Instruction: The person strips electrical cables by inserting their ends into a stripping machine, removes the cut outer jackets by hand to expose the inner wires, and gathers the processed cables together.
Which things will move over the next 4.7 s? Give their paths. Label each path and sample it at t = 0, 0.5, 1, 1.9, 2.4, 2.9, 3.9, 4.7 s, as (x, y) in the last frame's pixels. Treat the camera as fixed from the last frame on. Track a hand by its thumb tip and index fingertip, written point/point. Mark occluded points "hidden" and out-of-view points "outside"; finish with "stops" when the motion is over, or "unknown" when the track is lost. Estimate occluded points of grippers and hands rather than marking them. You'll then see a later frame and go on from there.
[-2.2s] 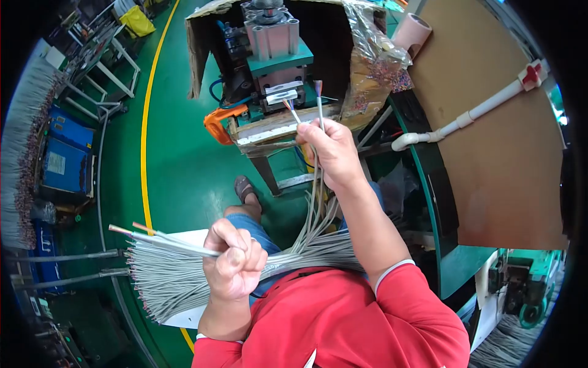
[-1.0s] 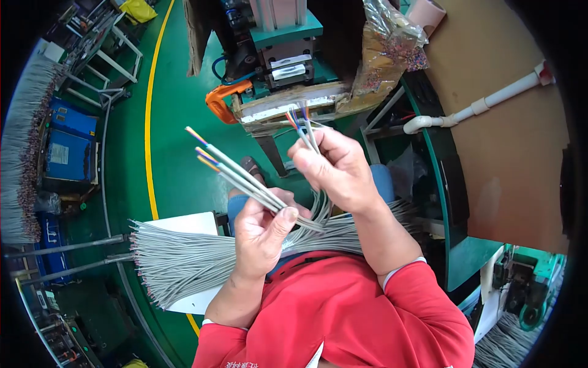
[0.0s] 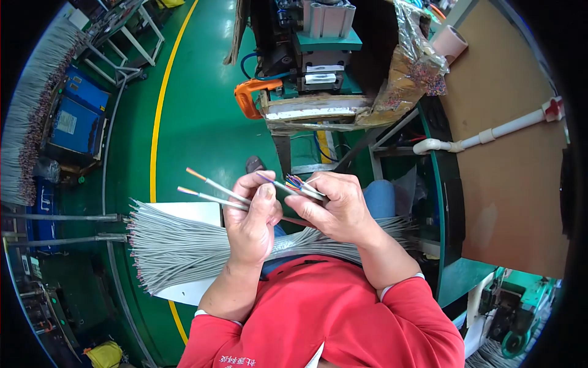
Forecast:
bunch of grey cables: (316, 194) (324, 189) (317, 197) (323, 198) (317, 200) (318, 201) (316, 202) (308, 212)
grey cable: (283, 187) (295, 179) (289, 188) (293, 189) (286, 193) (290, 193) (288, 195) (282, 197)
grey cable: (223, 190) (228, 186) (231, 187) (227, 194) (224, 192) (219, 201) (233, 196) (231, 192)
left hand: (266, 188)/(269, 181) (266, 185)/(273, 165) (275, 188)/(279, 171) (270, 191)/(276, 177) (262, 188)/(272, 173) (267, 187)/(263, 174) (279, 192)/(279, 191) (275, 196)/(268, 197)
right hand: (293, 201)/(306, 197) (304, 197)/(309, 205) (299, 202)/(307, 209) (302, 205)/(311, 202) (296, 207)/(306, 203) (299, 206)/(308, 204) (300, 207)/(304, 211) (291, 217)/(297, 215)

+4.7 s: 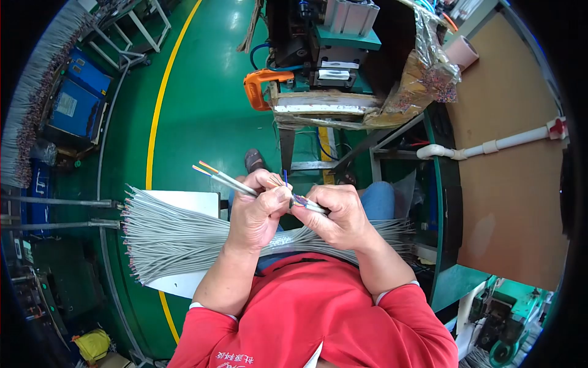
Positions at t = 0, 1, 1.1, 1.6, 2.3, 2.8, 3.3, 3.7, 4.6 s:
bunch of grey cables: (315, 208) (354, 165) (353, 165) (354, 174) (341, 172) (312, 192) (325, 183) (322, 191) (329, 184)
grey cable: (289, 191) (347, 88) (346, 87) (339, 99) hidden hidden hidden hidden hidden
grey cable: (237, 183) (209, 187) (210, 187) (245, 167) (318, 162) (285, 182) (300, 175) (291, 191) (302, 176)
grey cable: (233, 187) (205, 192) (207, 191) (242, 173) (259, 173) (244, 179) (267, 231) (281, 211) (288, 219)
left hand: (283, 190)/(275, 190) (240, 195)/(248, 192) (241, 196)/(248, 193) (275, 181)/(280, 166) (294, 182)/(300, 179) (271, 176)/(281, 169) (311, 225)/(319, 203) (265, 162)/(276, 158) (257, 177)/(273, 167)
right hand: (297, 212)/(304, 211) (349, 91)/(344, 104) (350, 88)/(345, 101) (342, 111)/(342, 119) (314, 177)/(318, 177) (293, 199)/(307, 204) (305, 190)/(317, 198) (307, 201)/(308, 210) (311, 190)/(315, 197)

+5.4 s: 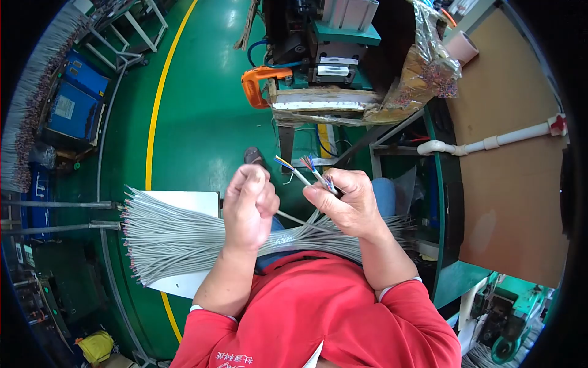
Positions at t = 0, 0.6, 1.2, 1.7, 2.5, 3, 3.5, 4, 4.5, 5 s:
bunch of grey cables: (326, 185) (320, 194) (322, 193) (315, 202) (357, 179) (352, 164) (348, 162) (351, 175) (328, 183) (325, 186)
grey cable: (301, 178) (296, 186) (290, 193) (291, 192) (336, 131) (345, 87) (342, 84) hidden hidden hidden
grey cable: (287, 216) (288, 217) (286, 215) (292, 210) (301, 201) (316, 189) (305, 184) (298, 182) (301, 175) (294, 184)
left hand: (261, 177)/(263, 180) (286, 177)/(283, 182) (277, 183)/(271, 186) (278, 174)/(272, 182) (258, 159)/(264, 151) (285, 169)/(296, 163) (278, 172)/(292, 164) (281, 173)/(290, 162) (277, 176)/(289, 164) (276, 168)/(280, 156)
right hand: (308, 192)/(317, 197) (303, 203)/(314, 205) (299, 205)/(310, 206) (294, 208)/(306, 208) (338, 150)/(344, 163) (346, 94)/(343, 107) (344, 89)/(339, 99) (326, 175)/(327, 174) (304, 192)/(315, 192) (303, 195)/(307, 204)

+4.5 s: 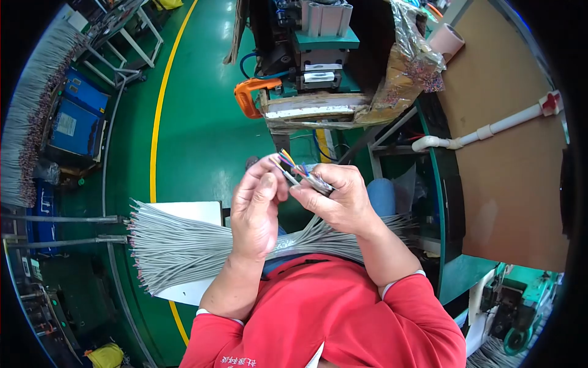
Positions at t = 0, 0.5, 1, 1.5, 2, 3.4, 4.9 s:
bunch of grey cables: (319, 185) (315, 188) (319, 189) (323, 189) (323, 187) (339, 162) (371, 182)
grey cable: (291, 178) (285, 187) (289, 192) (293, 195) (292, 190) (331, 90) (354, 148)
left hand: (268, 180)/(280, 169) (267, 173)/(272, 162) (266, 178)/(274, 173) (249, 170)/(256, 166) (285, 188)/(283, 186) (252, 181)/(248, 189) (298, 191)/(298, 194)
right hand: (296, 194)/(307, 194) (294, 198)/(300, 205) (300, 196)/(304, 209) (304, 199)/(308, 212) (304, 195)/(309, 211) (337, 96)/(330, 110) (366, 159)/(358, 177)

